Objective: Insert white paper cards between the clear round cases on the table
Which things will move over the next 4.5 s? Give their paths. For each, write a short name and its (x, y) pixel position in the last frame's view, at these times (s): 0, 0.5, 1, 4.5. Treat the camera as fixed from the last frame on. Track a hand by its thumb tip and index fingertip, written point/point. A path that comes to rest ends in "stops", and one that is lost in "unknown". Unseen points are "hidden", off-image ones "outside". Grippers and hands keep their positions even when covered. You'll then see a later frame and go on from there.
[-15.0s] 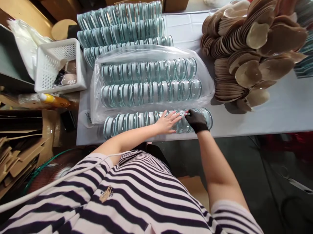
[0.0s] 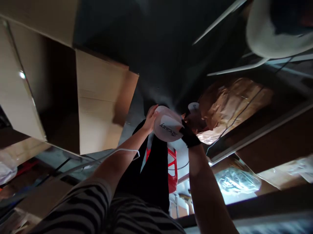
stack of white printed paper cards: (167, 124) (198, 204) hidden hidden
left hand: (158, 110)/(157, 106) (220, 197)/(232, 149) unknown

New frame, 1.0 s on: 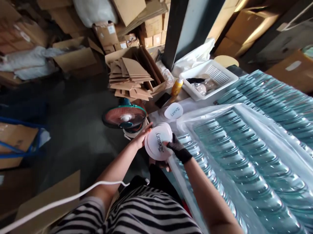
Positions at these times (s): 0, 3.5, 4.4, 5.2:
stack of white printed paper cards: (159, 142) (149, 152) (177, 111) (173, 106)
left hand: (152, 131)/(152, 124) (146, 151)/(147, 148) (171, 113)/(169, 106) (170, 105)/(173, 103)

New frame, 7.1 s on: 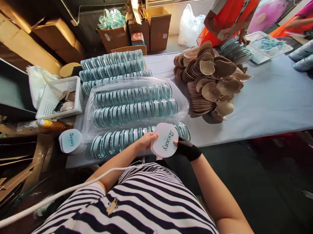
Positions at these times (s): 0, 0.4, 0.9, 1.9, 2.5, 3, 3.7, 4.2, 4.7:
stack of white printed paper cards: (165, 140) (161, 134) (168, 135) (167, 133) (185, 117) (184, 118) (184, 119) (182, 124) (173, 118)
white printed paper card: hidden hidden hidden (196, 130) (186, 134) (185, 136) hidden hidden hidden
white printed paper card: hidden hidden hidden hidden hidden hidden (187, 117) (189, 124) (176, 135)
left hand: (161, 134)/(163, 137) (159, 135)/(158, 138) (164, 136)/(165, 136) (165, 134)/(165, 134) (183, 120)/(182, 119) (182, 120)/(182, 118) (183, 123)/(182, 122) (183, 127)/(182, 126) (171, 121)/(171, 118)
right hand: (174, 139)/(167, 136) (169, 137)/(173, 129) (178, 137)/(174, 133) (199, 140)/(196, 140) (187, 138)/(188, 138) (186, 138)/(185, 137) (191, 126)/(193, 121) (195, 132)/(196, 129) (179, 144)/(180, 144)

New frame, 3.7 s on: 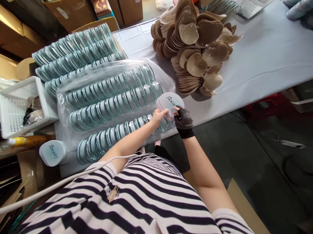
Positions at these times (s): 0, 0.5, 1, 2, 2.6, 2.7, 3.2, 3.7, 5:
stack of white printed paper cards: (169, 105) (167, 112) (159, 105) (155, 105) (156, 111) (153, 111) (148, 105) (148, 106) (135, 113)
white printed paper card: (172, 103) (175, 110) (165, 123) (163, 118) hidden hidden hidden hidden hidden
white printed paper card: hidden hidden hidden hidden (161, 108) (159, 110) (157, 129) (156, 125) hidden
left hand: (169, 110)/(168, 109) (169, 115)/(168, 113) (156, 110)/(156, 106) (153, 109)/(153, 107) (158, 114)/(157, 112) (157, 114)/(156, 113) (146, 109)/(145, 105) (146, 110)/(145, 106) (132, 117)/(132, 113)
right hand: (177, 112)/(178, 106) (182, 117)/(183, 114) (169, 132)/(171, 131) (161, 120)/(163, 124) (168, 110)/(171, 104) (167, 112)/(168, 107) (162, 135)/(162, 133) (158, 130)/(158, 131) (152, 136)/(156, 134)

